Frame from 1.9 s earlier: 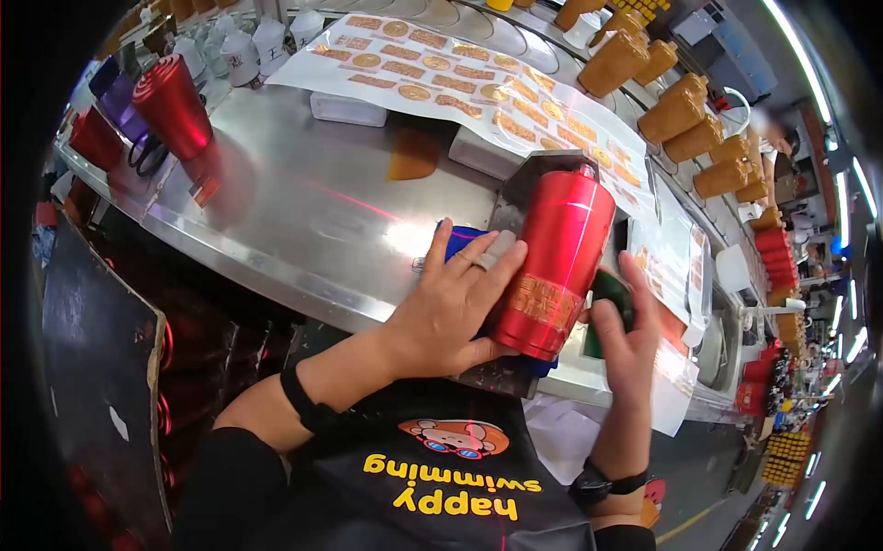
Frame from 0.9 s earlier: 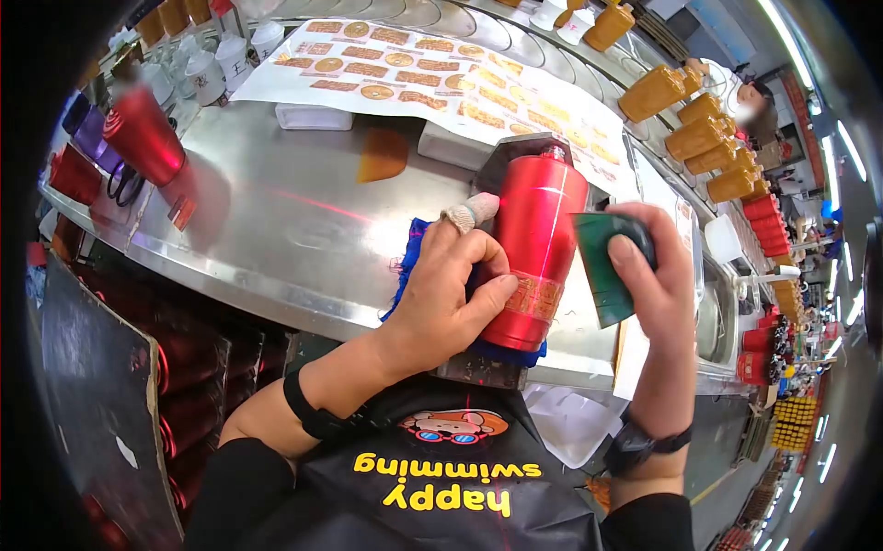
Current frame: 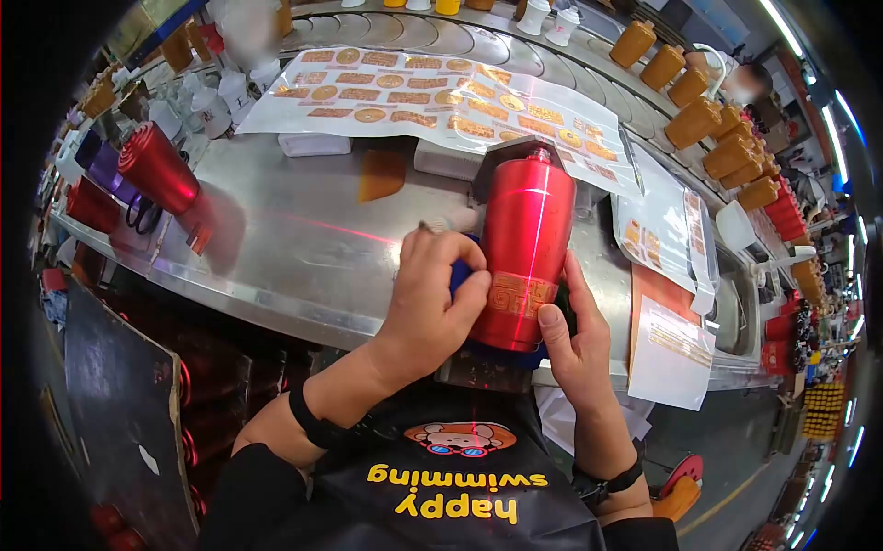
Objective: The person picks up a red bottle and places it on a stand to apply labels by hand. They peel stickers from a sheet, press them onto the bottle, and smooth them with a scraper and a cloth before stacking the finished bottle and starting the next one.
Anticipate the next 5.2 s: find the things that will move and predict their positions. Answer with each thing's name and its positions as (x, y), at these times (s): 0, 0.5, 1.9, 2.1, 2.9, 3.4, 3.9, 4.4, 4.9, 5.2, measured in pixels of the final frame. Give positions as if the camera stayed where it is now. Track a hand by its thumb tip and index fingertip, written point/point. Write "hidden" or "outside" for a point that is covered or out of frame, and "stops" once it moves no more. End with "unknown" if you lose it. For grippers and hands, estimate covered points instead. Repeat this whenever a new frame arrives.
green scraper: (600, 278) (600, 290) hidden (596, 313) (589, 303) (594, 307) (591, 308) stops
left hand: (482, 278)/(474, 277) (489, 345)/(493, 274) (507, 352)/(478, 251) (506, 348)/(476, 249) (528, 362)/(501, 238) (531, 291)/(486, 211) (525, 304)/(487, 208) (517, 363)/(497, 242) (520, 363)/(483, 241) (520, 288)/(484, 217)
right hand: (539, 307)/(569, 255) (572, 304)/(593, 263) (567, 309)/(576, 271) (554, 327)/(567, 298) (564, 296)/(563, 301) (564, 300)/(567, 304) (563, 296)/(559, 301) (555, 308)/(561, 307) stops

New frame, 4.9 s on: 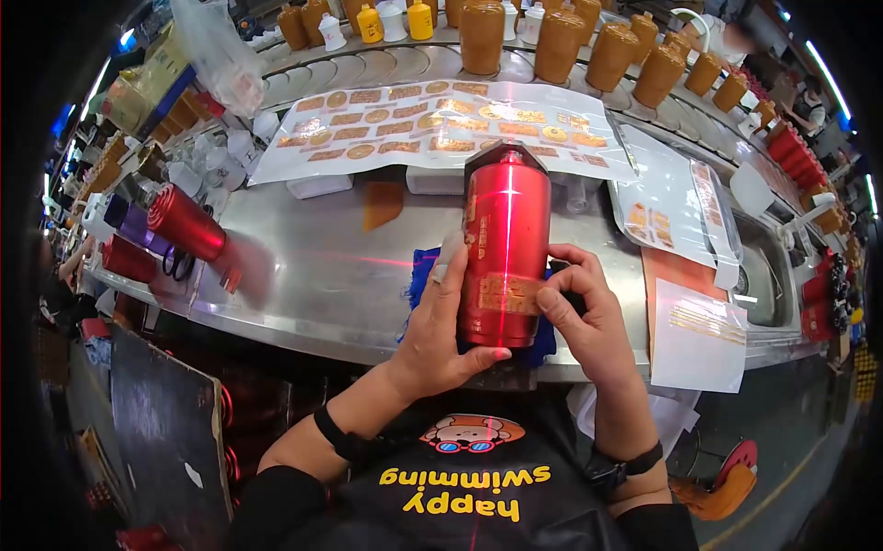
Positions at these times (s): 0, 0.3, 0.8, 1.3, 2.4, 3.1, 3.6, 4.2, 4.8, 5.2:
green scraper: (571, 298) (571, 299) (572, 299) (568, 298) (571, 316) (575, 323) (566, 327) (544, 301) (535, 382) (541, 308)
left hand: (510, 356)/(457, 246) (491, 284)/(460, 225) (512, 292)/(460, 217) (505, 286)/(461, 217) (502, 283)/(465, 217) (523, 341)/(530, 271) (524, 350)/(528, 301) (497, 343)/(501, 293) (494, 340)/(459, 250) (488, 340)/(474, 269)
right hand: (538, 295)/(545, 299) (537, 294)/(546, 298) (541, 293)/(548, 300) (538, 292)/(545, 299) (578, 301)/(579, 278) (578, 310)/(575, 288) (564, 316)/(562, 288) (558, 325)/(558, 305) (544, 396)/(524, 379) (533, 300)/(537, 290)

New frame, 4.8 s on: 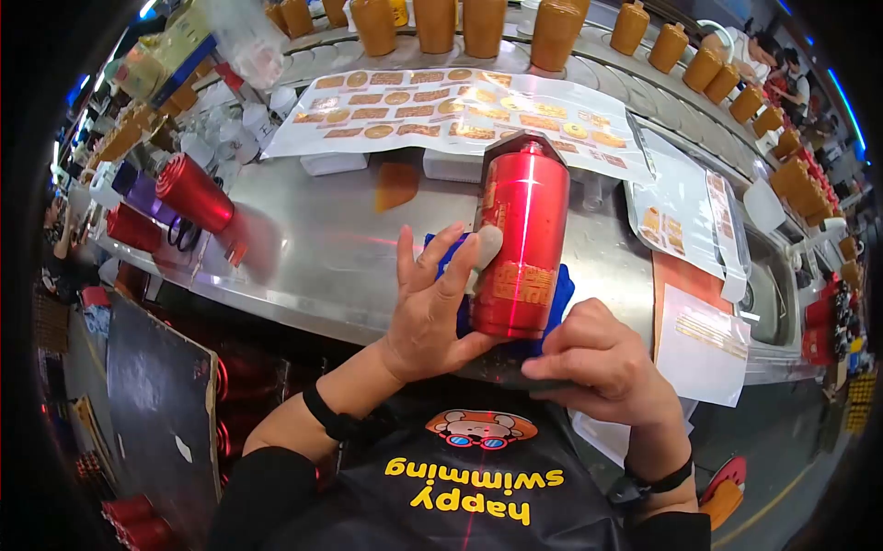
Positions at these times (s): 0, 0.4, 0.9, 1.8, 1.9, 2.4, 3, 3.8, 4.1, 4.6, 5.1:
green scraper: (544, 377) (554, 303) (557, 335) (596, 283) (586, 297) (577, 302) (588, 316) (562, 322) (566, 320) (574, 320) (528, 280)
left hand: (503, 332)/(476, 236) (497, 331)/(491, 256) (483, 326)/(454, 244) (506, 357)/(496, 278) (520, 373)/(533, 291) (527, 352)/(562, 308) (490, 370)/(509, 329) (496, 346)/(507, 300) (521, 355)/(522, 288) (504, 332)/(471, 243) (498, 288)/(474, 226)
right hand: (550, 392)/(533, 373) (547, 293)/(551, 284) (543, 349)/(537, 320) (595, 262)/(598, 260) (597, 272)/(592, 270) (587, 279)/(578, 279) (591, 296)/(591, 293) (563, 302)/(568, 298) (568, 298)/(566, 297) (578, 301)/(580, 297) (533, 263)/(542, 245)

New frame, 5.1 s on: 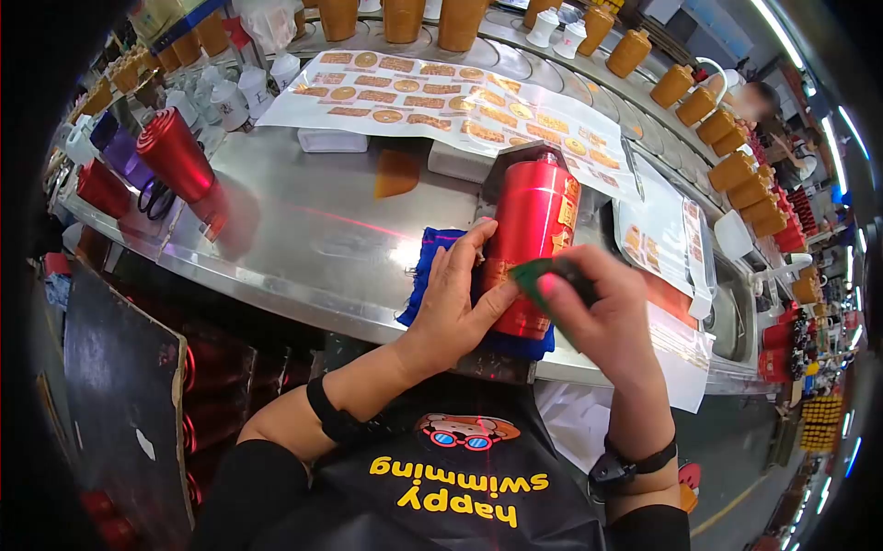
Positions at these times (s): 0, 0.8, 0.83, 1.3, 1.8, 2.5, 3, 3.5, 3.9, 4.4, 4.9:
green scraper: (549, 284) (558, 297) (559, 297) (565, 287) (569, 288) (583, 290) (593, 292) (540, 293) (567, 331) (530, 300) (539, 319)
left hand: (511, 288)/(489, 225) (502, 284)/(487, 223) (501, 286)/(487, 223) (509, 349)/(535, 298) (513, 289)/(497, 207) (516, 342)/(526, 275) (498, 327)/(525, 274) (510, 333)/(483, 229) (512, 338)/(487, 232) stops
right hand: (556, 268)/(565, 252) (523, 298)/(573, 226) (526, 299)/(573, 227) (554, 305)/(575, 232) (545, 296)/(577, 232) (553, 260)/(579, 216) (595, 281)/(607, 257) (543, 308)/(539, 287) (547, 344)/(549, 323) (544, 318)/(537, 304) (542, 318)/(553, 297)

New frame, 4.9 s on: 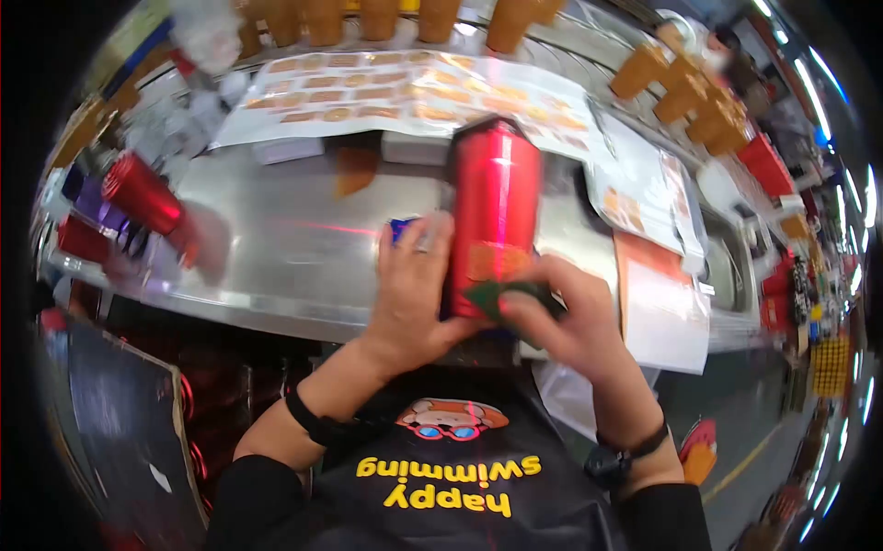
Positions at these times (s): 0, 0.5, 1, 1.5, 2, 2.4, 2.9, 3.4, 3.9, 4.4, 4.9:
green scraper: (508, 300) (629, 314) (679, 319) (662, 322) (573, 327) (563, 319) (565, 320) (567, 321) (570, 320) (575, 323) (578, 323)
thin gold strip decal: hidden hidden hidden (622, 307) (504, 325) (488, 312) (490, 312) (492, 312) (496, 313) stops
left hand: (485, 322)/(443, 220) (500, 318)/(456, 219) (484, 314)/(441, 226) (485, 315)/(472, 233) (477, 324)/(466, 313) (452, 311)/(440, 304) (445, 301)/(442, 306) (455, 309)/(444, 304) (456, 312)/(443, 304) (451, 303)/(438, 297) (439, 307)/(424, 290)
right hand: (511, 299)/(521, 275) (683, 335)/(679, 313) (663, 317)/(668, 309) (633, 337)/(637, 333) (526, 339)/(534, 331) (524, 321)/(529, 318) (529, 319)/(537, 318) (531, 317)/(538, 316) (534, 318)/(545, 319) (539, 319)/(550, 326) (541, 321)/(550, 322)

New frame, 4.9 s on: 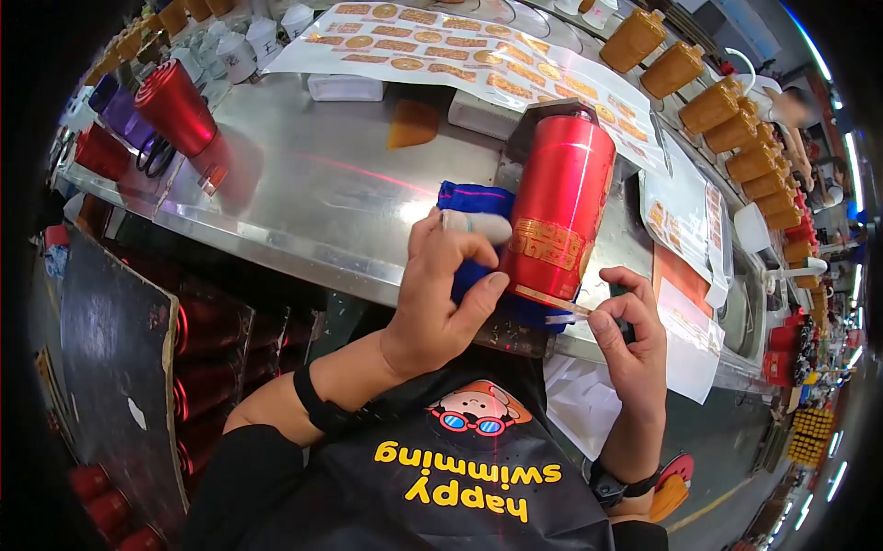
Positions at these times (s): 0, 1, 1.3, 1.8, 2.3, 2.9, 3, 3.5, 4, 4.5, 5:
thin gold strip decal: (552, 300) (566, 306) (570, 308) stops
left hand: (496, 280)/(486, 258) (521, 330)/(539, 328) (532, 329)/(548, 326) (525, 330)/(548, 331) (539, 333)/(560, 333) (532, 329)/(554, 333) (530, 329)/(557, 333) (531, 326)/(552, 324) (531, 328)/(552, 326) (539, 330)/(562, 333) (528, 330)/(554, 331)

